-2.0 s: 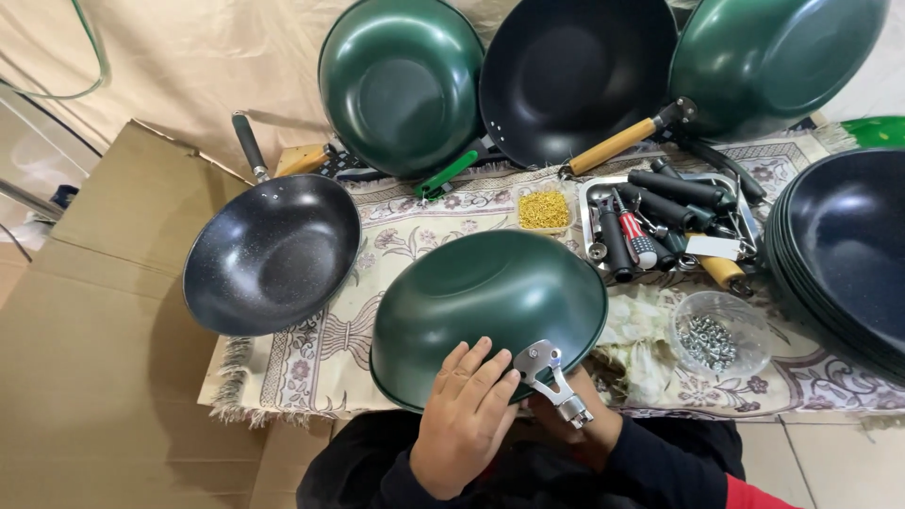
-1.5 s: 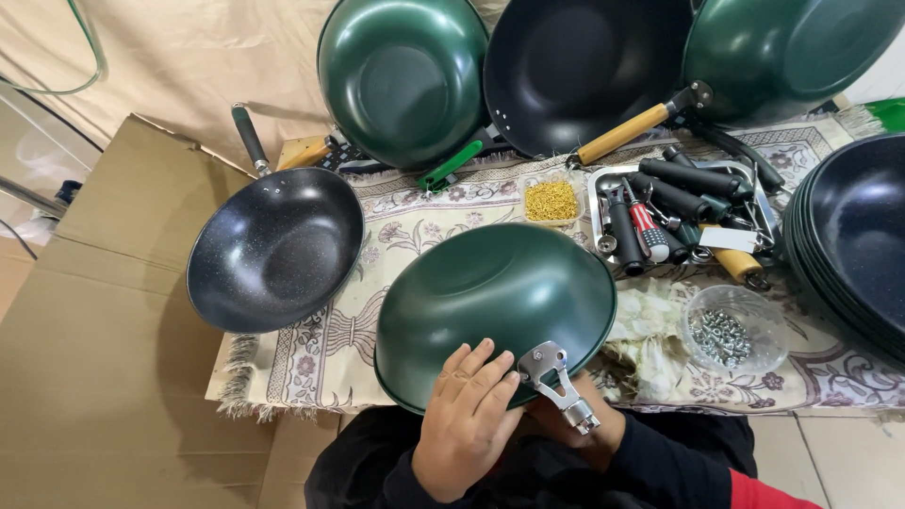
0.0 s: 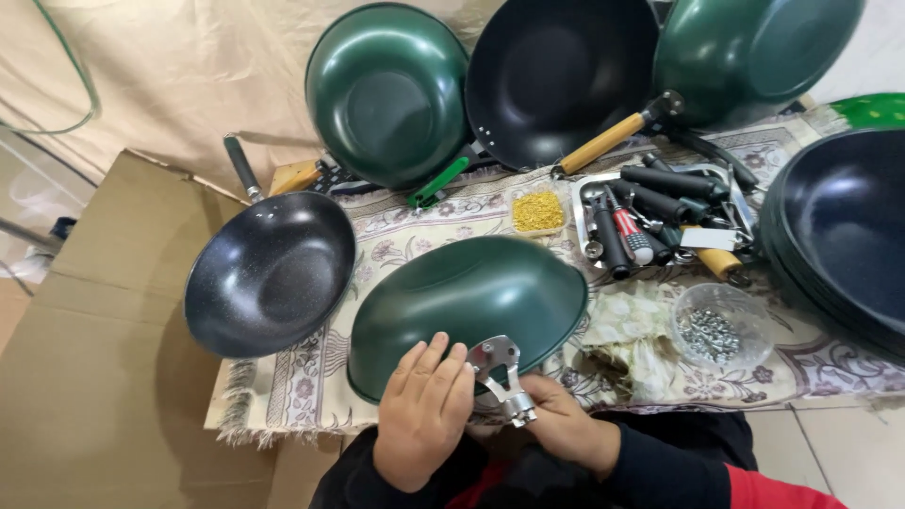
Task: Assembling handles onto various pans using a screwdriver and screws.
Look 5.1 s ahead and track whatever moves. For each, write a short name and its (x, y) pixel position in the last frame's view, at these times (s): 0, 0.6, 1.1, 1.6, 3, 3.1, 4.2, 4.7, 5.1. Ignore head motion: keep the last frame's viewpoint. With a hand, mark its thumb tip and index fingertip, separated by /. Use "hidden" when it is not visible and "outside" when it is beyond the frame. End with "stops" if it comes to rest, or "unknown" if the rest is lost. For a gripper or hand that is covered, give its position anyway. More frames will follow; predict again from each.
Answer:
green wok with black interior and metal handle bracket: (467, 317) (463, 321) (464, 314) (443, 310) (398, 326) (401, 326) stops
left hand: (466, 374)/(469, 373) (454, 381)/(457, 375) (454, 378)/(459, 375) (452, 386)/(457, 378) (450, 388)/(446, 387) (452, 391)/(449, 391) stops
right hand: (503, 405)/(491, 404) (683, 322)/(674, 304) (684, 323)/(680, 324) (683, 320)/(691, 321) (469, 371)/(489, 373) (472, 373)/(497, 372) (468, 392)/(492, 374) (473, 384)/(468, 375) (466, 386)/(471, 379)

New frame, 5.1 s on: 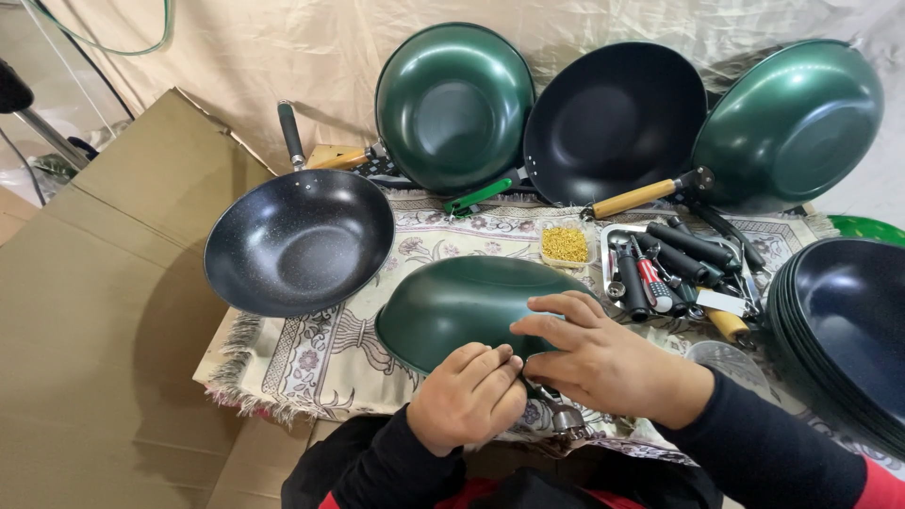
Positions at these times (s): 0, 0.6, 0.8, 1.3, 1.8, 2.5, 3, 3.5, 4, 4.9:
green wok with black interior and metal handle bracket: (484, 315) (491, 315) (504, 317) (509, 315) (507, 314) (507, 315) (515, 322) (524, 333) stops
left hand: (521, 375)/(515, 382) (521, 375)/(515, 382) (514, 366)/(514, 375) (522, 370)/(520, 378) (513, 369)/(512, 383) (511, 382)/(511, 389) (529, 393)/(530, 385) (532, 401)/(541, 379) (550, 418)/(544, 382) (540, 394)/(563, 382)
right hand: (530, 378)/(532, 374) (525, 376)/(531, 371) (519, 375)/(523, 366) (528, 375)/(530, 372) (517, 377)/(525, 371) (535, 369)/(537, 365) (540, 380)/(541, 366) (548, 376)/(550, 375) (613, 367)/(619, 351) (699, 384)/(689, 383)

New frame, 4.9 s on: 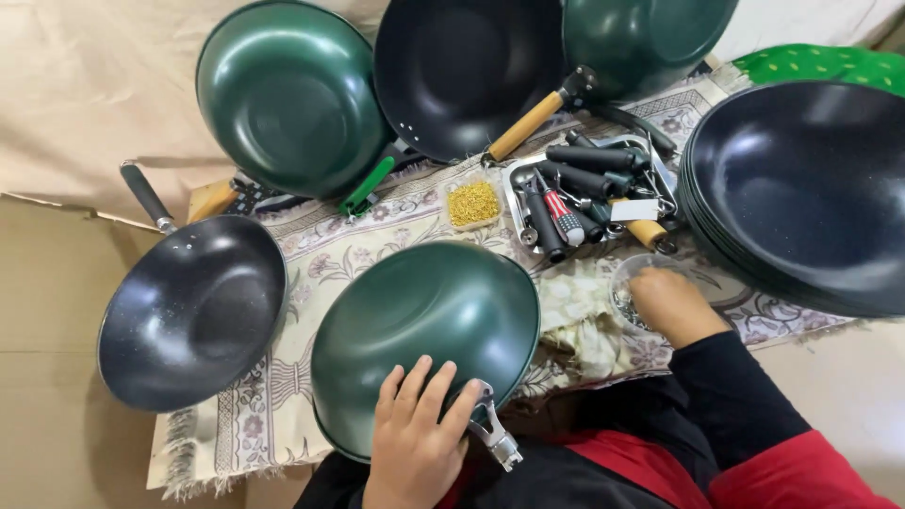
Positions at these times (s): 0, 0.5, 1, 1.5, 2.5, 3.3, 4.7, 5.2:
green wok with black interior and metal handle bracket: (424, 348) (421, 344) (415, 345) (397, 318) (391, 298) (391, 301) (376, 309) (380, 305)
left hand: (459, 405)/(478, 385) (458, 403)/(472, 384) (460, 410)/(462, 382) (423, 374)/(441, 337) (411, 358)/(427, 319) (411, 360)/(425, 323) (398, 353)/(403, 335) (386, 356)/(396, 333)
right hand: (652, 295)/(644, 297) (647, 293)/(638, 294) (645, 292)/(637, 290) (590, 305)/(585, 302) (441, 311)/(442, 285) (437, 317)/(434, 295) (453, 339)/(431, 300) (472, 350)/(441, 317)

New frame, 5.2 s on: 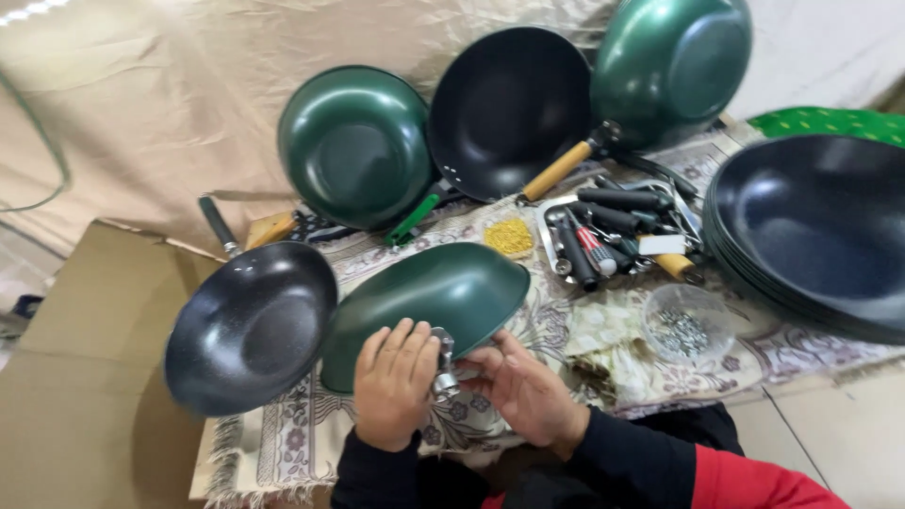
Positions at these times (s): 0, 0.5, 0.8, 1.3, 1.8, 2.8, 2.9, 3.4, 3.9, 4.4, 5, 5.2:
green wok with black interior and metal handle bracket: (424, 315) (427, 312) (432, 310) (432, 308) (423, 306) (379, 320) stops
right hand: (504, 358)/(475, 330) (629, 318)/(618, 307) (682, 328)/(665, 334) (674, 324)/(641, 314) (654, 328)/(648, 328) (454, 335)/(442, 330) (452, 337)/(442, 331) (447, 346)/(447, 337) (452, 344)/(458, 338) (447, 343)/(439, 336) (451, 340)/(459, 341) (452, 340)/(463, 337)

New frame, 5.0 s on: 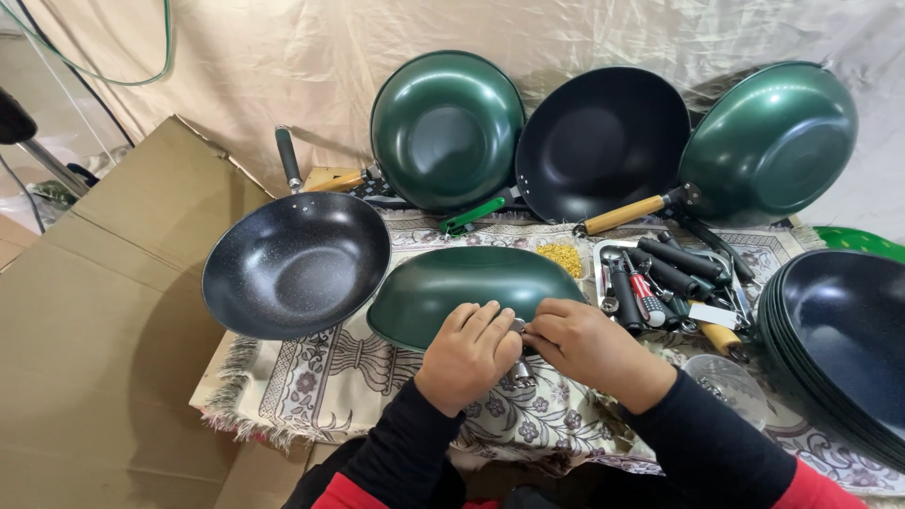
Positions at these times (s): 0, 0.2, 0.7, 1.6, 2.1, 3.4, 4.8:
green wok with black interior and metal handle bracket: (475, 297) (476, 298) (475, 295) (479, 299) (479, 300) (482, 301) (491, 310)
left hand: (521, 333)/(511, 338) (519, 333)/(511, 337) (517, 331)/(510, 338) (522, 335)/(515, 340) (523, 338)/(516, 342) (524, 339)/(520, 345) (506, 354)/(527, 333)
right hand: (527, 335)/(532, 339) (526, 336)/(537, 336) (526, 333)/(522, 328) (529, 338)/(531, 331) (530, 335)/(523, 330) (542, 342)/(527, 340) (534, 356)/(533, 349)

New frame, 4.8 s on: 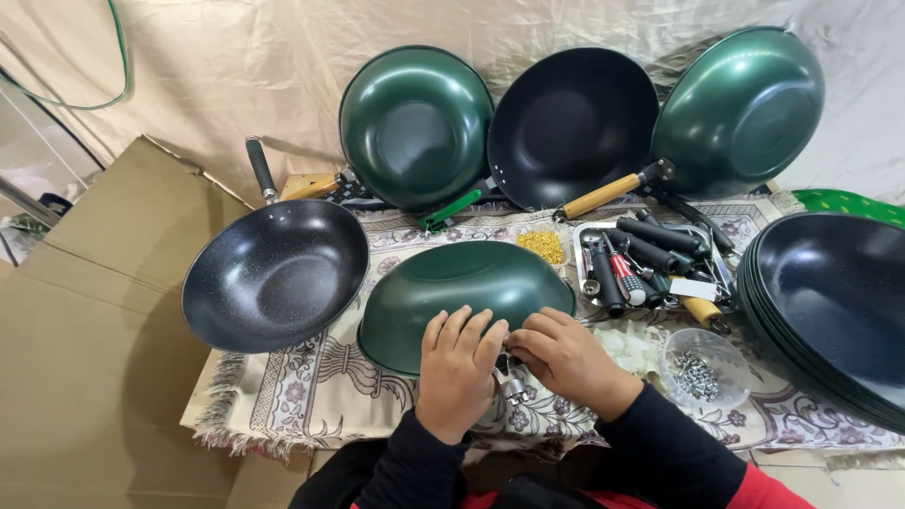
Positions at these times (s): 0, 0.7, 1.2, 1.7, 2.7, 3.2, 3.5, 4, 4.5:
green wok with black interior and metal handle bracket: (465, 305) (477, 320) (481, 308) (409, 303) (491, 366) stops
screwdriver with red, white and black handle: (624, 271) (624, 271) (624, 271) (624, 271) (624, 271) (624, 271) (614, 271) (627, 269) (571, 313)
left hand: (484, 348)/(502, 325) (504, 376)/(516, 355) (494, 377)/(494, 343) (368, 383)/(356, 360) (399, 386)/(391, 378) (385, 376)/(371, 384) (397, 377)/(394, 364) (396, 370)/(396, 367) (360, 351)/(340, 337)
right hand: (511, 348)/(510, 340) (532, 368)/(523, 343) (499, 368)/(491, 338) (472, 307)/(461, 298) (582, 357)/(589, 333) (631, 277)/(649, 258) (622, 281)/(630, 277) (655, 279)/(647, 267) (574, 342)/(564, 307)

